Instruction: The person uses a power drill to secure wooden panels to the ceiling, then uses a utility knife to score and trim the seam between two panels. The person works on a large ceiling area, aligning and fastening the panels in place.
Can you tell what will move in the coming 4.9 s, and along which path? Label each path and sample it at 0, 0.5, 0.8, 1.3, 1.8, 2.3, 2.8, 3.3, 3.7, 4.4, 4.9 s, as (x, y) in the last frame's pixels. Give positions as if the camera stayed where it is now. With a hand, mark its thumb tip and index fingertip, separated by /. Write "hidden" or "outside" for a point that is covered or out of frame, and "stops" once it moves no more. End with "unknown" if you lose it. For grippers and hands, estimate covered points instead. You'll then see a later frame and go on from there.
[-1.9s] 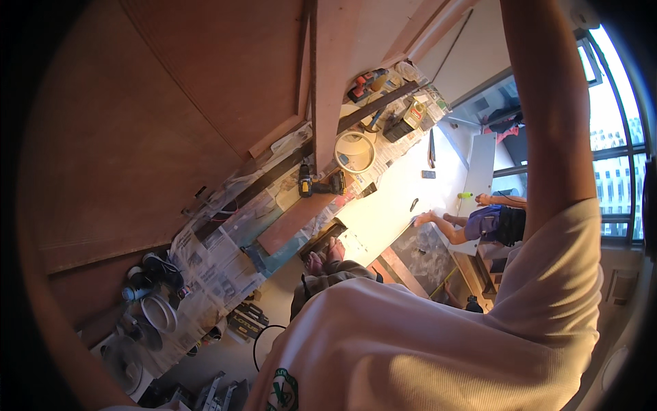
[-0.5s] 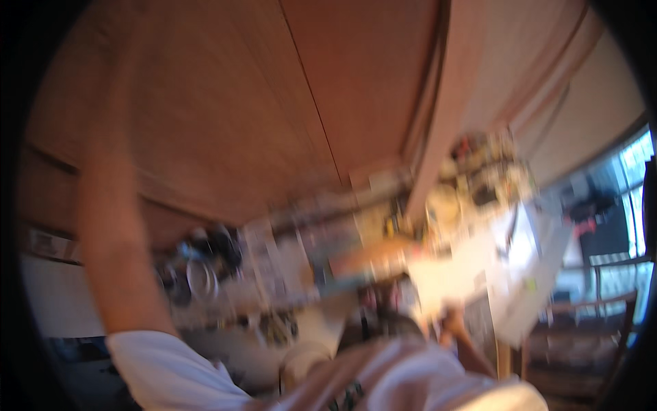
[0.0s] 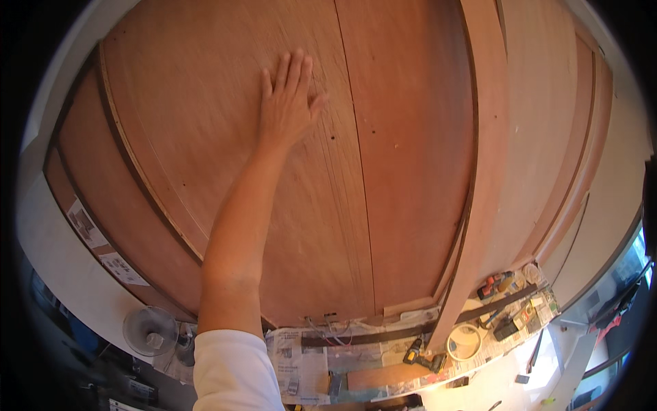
yellow utility knife: hidden hidden hidden hidden (328, 381) (328, 381) (325, 379) (304, 354) (334, 314) (411, 202) (448, 197)
left hand: (327, 94)/(310, 57) (331, 93)/(323, 60) (336, 124)/(330, 91) (339, 43)/(314, 12) (312, 332)/(303, 323) (328, 391)/(322, 393) (325, 387)/(322, 387) (303, 359)/(303, 358) (335, 318)/(337, 316) (340, 149)/(335, 112) (336, 210)/(350, 184)
right hand: outside (417, 224)/(426, 221) (396, 119)/(411, 96) (394, 124)/(407, 100) unknown

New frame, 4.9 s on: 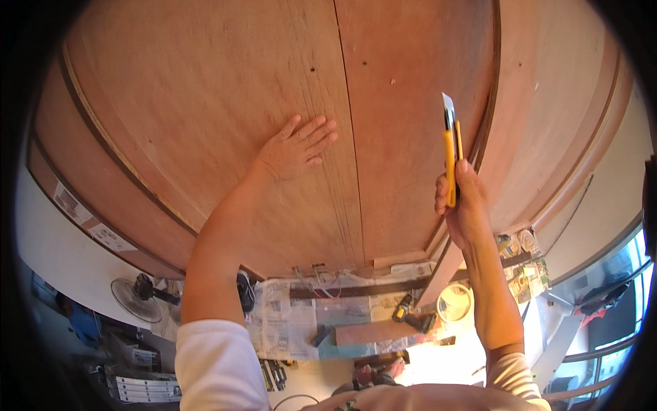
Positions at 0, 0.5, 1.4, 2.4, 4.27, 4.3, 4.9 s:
yellow utility knife: (452, 154) (400, 2) outside outside outside stops
left hand: (320, 159)/(336, 130) (315, 30)/outside (271, 4)/outside stops
right hand: (462, 163)/(446, 173) (399, 3)/outside outside outside outside stops

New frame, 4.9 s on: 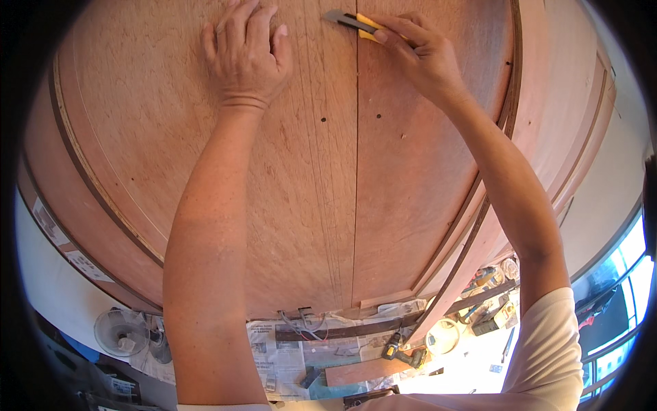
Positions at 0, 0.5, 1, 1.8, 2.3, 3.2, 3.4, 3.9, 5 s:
yellow utility knife: (371, 28) (377, 43) (416, 32) (416, 37) (368, 21) (365, 42) (371, 55) (424, 197) (377, 23)
left hand: (283, 28)/(275, 6) (278, 26)/(266, 7) (310, 51)/(317, 19) outside outside outside outside outside outside
right hand: (379, 38)/(374, 22) (382, 50)/(377, 34) (409, 45)/(413, 31) (402, 47)/(414, 35) (372, 29)/(365, 8) (366, 47)/(359, 27) (371, 68)/(372, 56) (434, 205)/(412, 185) (389, 25)/(392, 25)

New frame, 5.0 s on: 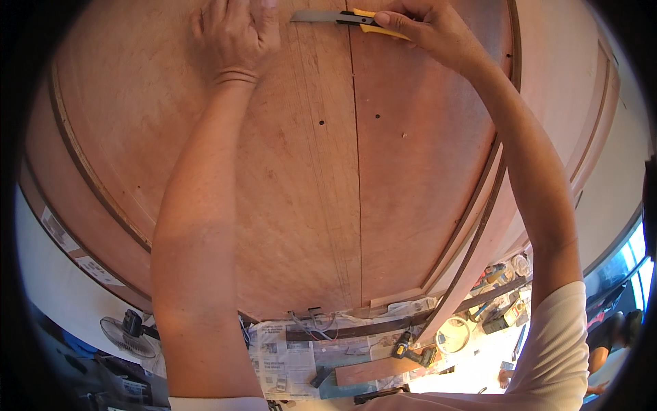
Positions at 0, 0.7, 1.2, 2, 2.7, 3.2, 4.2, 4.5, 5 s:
yellow utility knife: (370, 22) (364, 18) (363, 35) (364, 77) (367, 17) (367, 28) (368, 89) (424, 16) (430, 26)
left hand: outside (294, 12)/outside (293, 26)/outside (302, 71)/(259, 9) (302, 4)/outside (299, 15)/outside (302, 63)/(269, 16) (325, 96)/(311, 48) (304, 38)/outside
right hand: (382, 23)/(385, 23) (378, 18)/(387, 18) (380, 33)/(385, 32) (380, 76)/(379, 67) (385, 18)/(391, 16) (384, 31)/(391, 27) (386, 86)/(389, 77) (424, 28)/(435, 24) (427, 32)/(437, 26)

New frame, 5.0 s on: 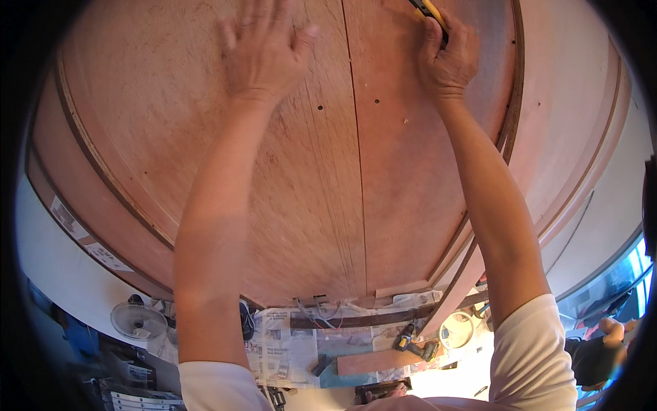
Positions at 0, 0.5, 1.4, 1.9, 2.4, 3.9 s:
yellow utility knife: (430, 10) (365, 23) (366, 28) (365, 32) (368, 50) (375, 41)
left hand: (302, 26)/outside (288, 25)/outside (287, 32)/(303, 10) (295, 31)/(307, 19) (295, 53)/(311, 42) (300, 66)/(308, 33)
right hand: (426, 17)/(437, 11) (379, 24)/(388, 14) (375, 25)/(388, 21) (373, 34)/(388, 27) (378, 53)/(389, 44) (382, 43)/(394, 37)

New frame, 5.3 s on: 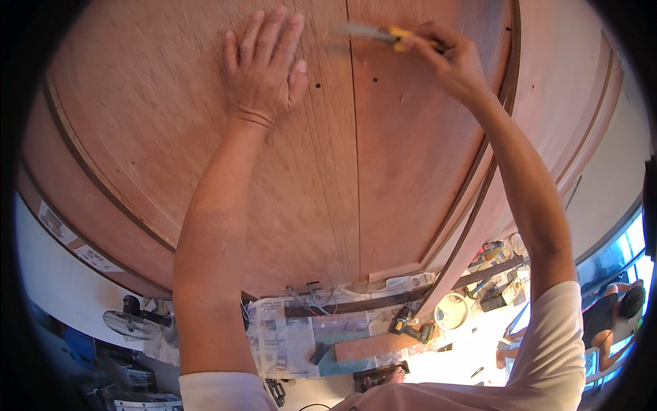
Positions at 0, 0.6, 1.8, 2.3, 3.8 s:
yellow utility knife: (398, 38) (433, 0) (430, 7) (430, 7) outside
left hand: (301, 60)/(301, 17) (313, 9)/outside unknown
right hand: (407, 37)/(415, 31) (430, 8)/(443, 5) (431, 13)/(447, 8) (430, 14)/(445, 9) outside

